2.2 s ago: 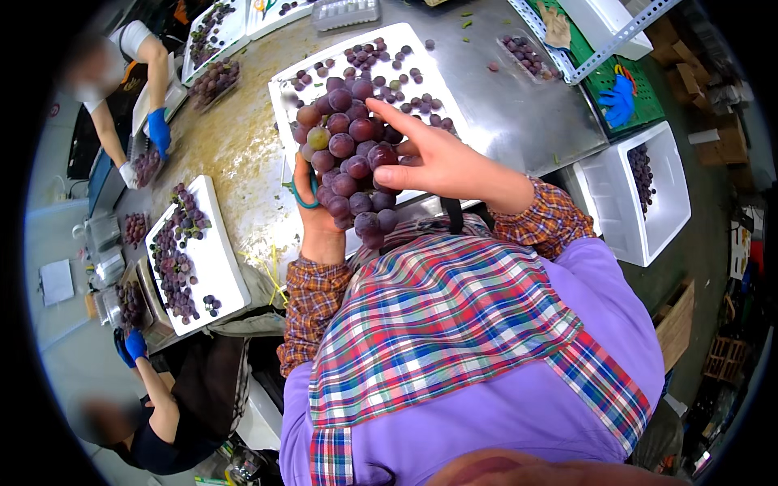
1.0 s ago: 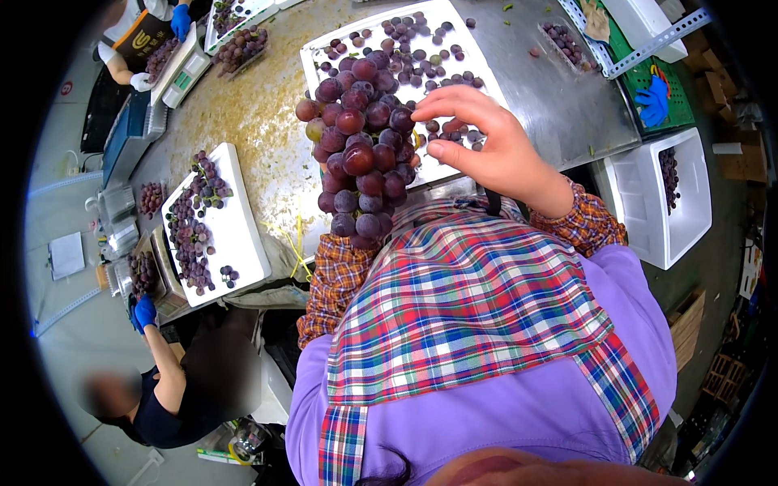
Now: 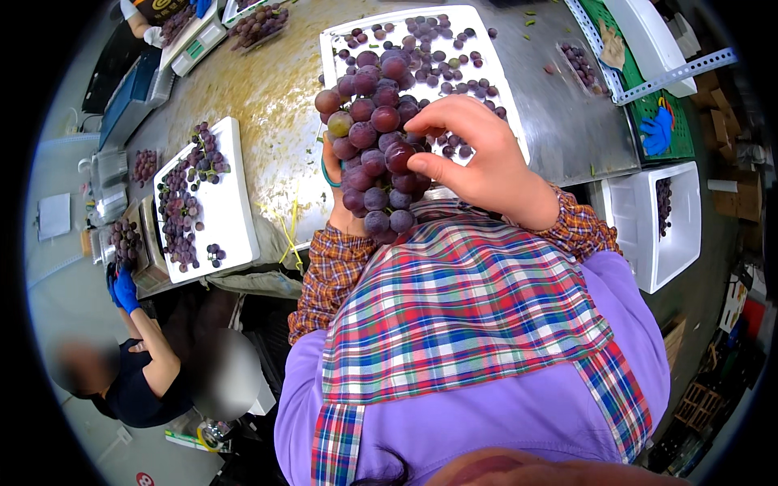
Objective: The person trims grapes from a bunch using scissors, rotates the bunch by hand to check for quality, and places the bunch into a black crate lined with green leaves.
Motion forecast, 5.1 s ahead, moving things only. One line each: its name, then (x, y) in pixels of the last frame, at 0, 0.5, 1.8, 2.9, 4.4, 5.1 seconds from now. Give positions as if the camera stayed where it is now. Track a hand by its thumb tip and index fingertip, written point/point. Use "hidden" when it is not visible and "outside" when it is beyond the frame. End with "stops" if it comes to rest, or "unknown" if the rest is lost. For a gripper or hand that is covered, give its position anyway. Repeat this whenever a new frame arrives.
scissors with teal and yellow handles: (328, 163) (329, 155) (322, 159) (322, 163) (322, 156) (320, 138)
left hand: (341, 128)/(368, 92) (323, 128)/(363, 102) (313, 126)/(349, 95) (314, 128)/(349, 98) (317, 123)/(367, 89) (311, 126)/(347, 96)
right hand: (412, 166)/(416, 133) (429, 149)/(422, 113) (438, 137)/(425, 103) (438, 141)/(427, 110) (441, 142)/(433, 77) (413, 163)/(403, 88)

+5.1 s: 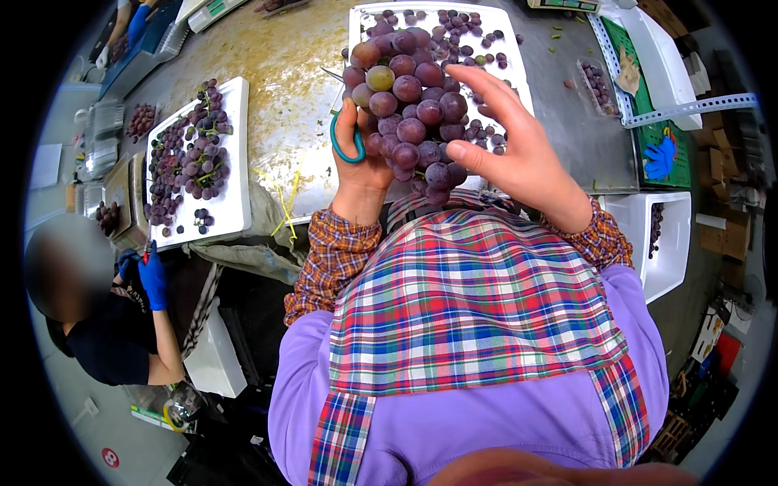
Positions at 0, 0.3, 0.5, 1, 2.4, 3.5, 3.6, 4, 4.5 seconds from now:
bunch of purple grapes: (407, 112) (398, 105) (407, 94) (453, 99) (501, 103) (505, 116) (509, 119) (522, 124) (510, 118)
scissors with teal and yellow handles: (344, 112) (339, 108) (341, 103) (400, 94) (430, 151) (394, 159) (396, 160) (402, 161) (404, 146)
left hand: (338, 97)/(380, 73) (333, 94)/(375, 64) (352, 87)/(370, 62) (431, 85)/(405, 60) (448, 179)/(451, 149) (419, 188)/(418, 144) (418, 189)/(417, 145) (424, 189)/(425, 144) (425, 171)/(426, 136)
right hand: (452, 152)/(455, 74) (424, 137)/(422, 49) (401, 104)/(402, 18) (499, 85)/(449, 77) (542, 103)/(478, 85) (553, 110)/(468, 98) (554, 109)/(468, 97) (560, 113)/(485, 90) (548, 107)/(471, 93)

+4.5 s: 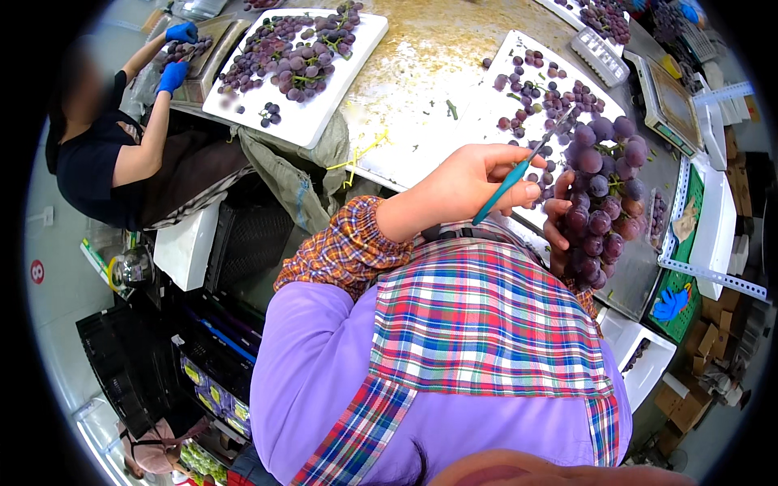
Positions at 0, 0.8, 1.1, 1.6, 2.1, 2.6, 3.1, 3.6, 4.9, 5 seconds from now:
scissors with teal and yellow handles: (525, 163) (521, 178) (517, 181) (518, 194) (526, 206) (521, 202) (531, 218) (562, 220) (580, 209) (579, 204)
left hand: (534, 191)/(542, 168) (531, 205)/(538, 185) (523, 207)/(531, 183) (526, 226)/(537, 190) (527, 238)/(542, 201) (520, 235)/(533, 196) (541, 223)/(531, 243) (561, 208)/(567, 252) (587, 194)/(599, 240) (587, 193)/(595, 236)

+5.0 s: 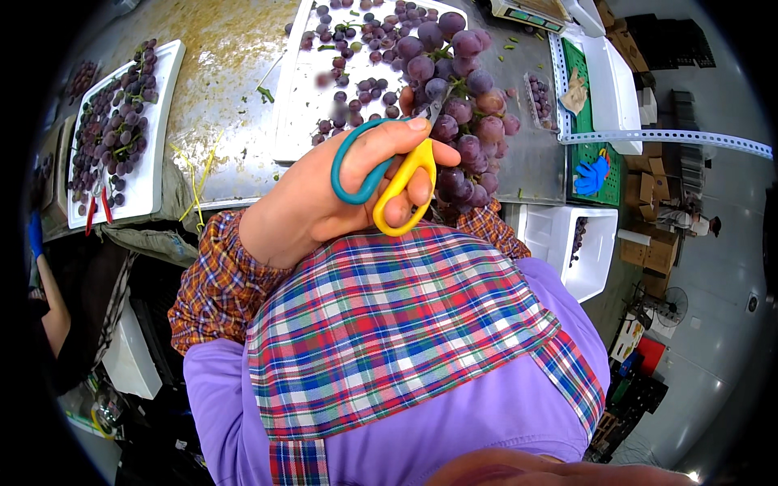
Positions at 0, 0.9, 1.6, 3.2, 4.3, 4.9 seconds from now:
scissors with teal and yellow handles: (413, 134) (389, 112) (363, 89) (372, 128) (365, 126) (364, 132)
left hand: (416, 117)/(454, 159) (372, 132)/(380, 96) (382, 119)/(373, 94) (362, 147)/(391, 96) (345, 147)/(367, 98) (365, 146)/(374, 106)

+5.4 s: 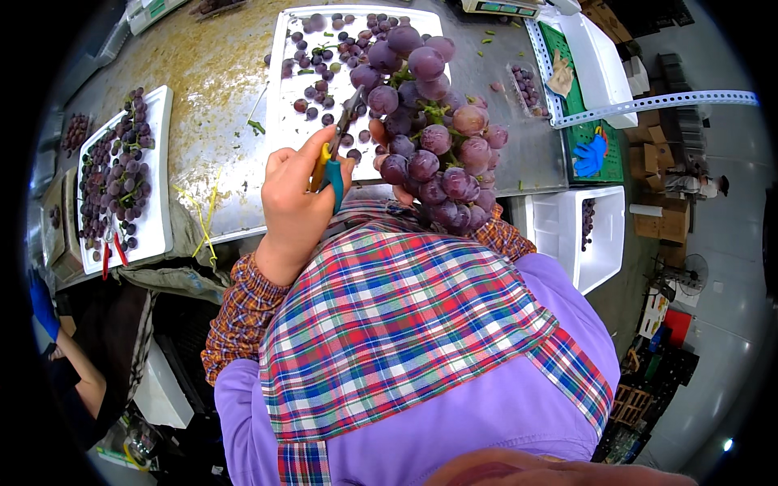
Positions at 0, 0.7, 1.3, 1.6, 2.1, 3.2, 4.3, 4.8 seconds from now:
bunch of purple grapes: (429, 128) (437, 131) (425, 140) (426, 139) (427, 136) (464, 130) (424, 105) (434, 91)
scissors with teal and yellow handles: (331, 153) (342, 152) (345, 148) (349, 143) (351, 148) (291, 150) (344, 91) (391, 160)
left hand: (343, 166)/(330, 129) (331, 169)/(342, 124) (321, 172)/(355, 114) (324, 162)/(360, 112) (328, 171)/(358, 126) (314, 165)/(296, 119) (386, 107)/(348, 69) (413, 182)/(400, 129)
right hand: (471, 118)/(410, 93) (471, 112)/(414, 87) (473, 118)/(416, 94) (471, 120)/(415, 97) (467, 123)/(412, 101) (489, 122)/(438, 96) (463, 103)/(416, 86) (483, 87)/(447, 61)

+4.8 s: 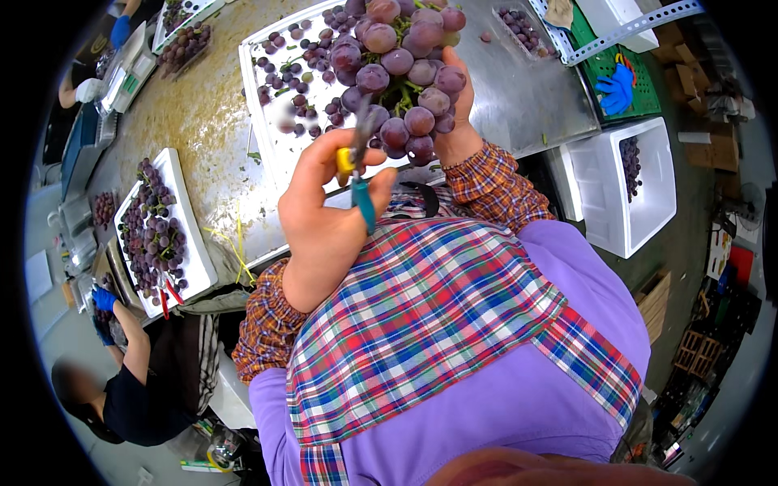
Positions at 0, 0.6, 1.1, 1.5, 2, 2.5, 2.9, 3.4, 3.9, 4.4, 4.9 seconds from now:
bunch of purple grapes: (399, 70) (398, 65) (401, 64) (402, 71) (362, 81) (352, 86) (348, 91) (353, 93) (352, 96) stops
scissors with teal and yellow handles: (356, 164) (363, 153) (323, 137) (269, 141) (267, 116) (279, 126) stops
left hand: (389, 177)/(353, 132) (386, 156)/(360, 127) (373, 143)/(345, 122) (303, 139)/(283, 123) (300, 110)/(268, 89) (333, 120)/(269, 93) (338, 129)/(268, 99) (336, 125)/(274, 97) (331, 128)/(280, 102) stops
right hand: (449, 48)/(399, 36) (459, 45)/(403, 32) (458, 47)/(404, 35) (451, 52)/(400, 43) (409, 77)/(374, 52) (390, 101)/(373, 60) (387, 103)/(371, 64) (387, 104)/(376, 64) (382, 110)/(372, 69) stops

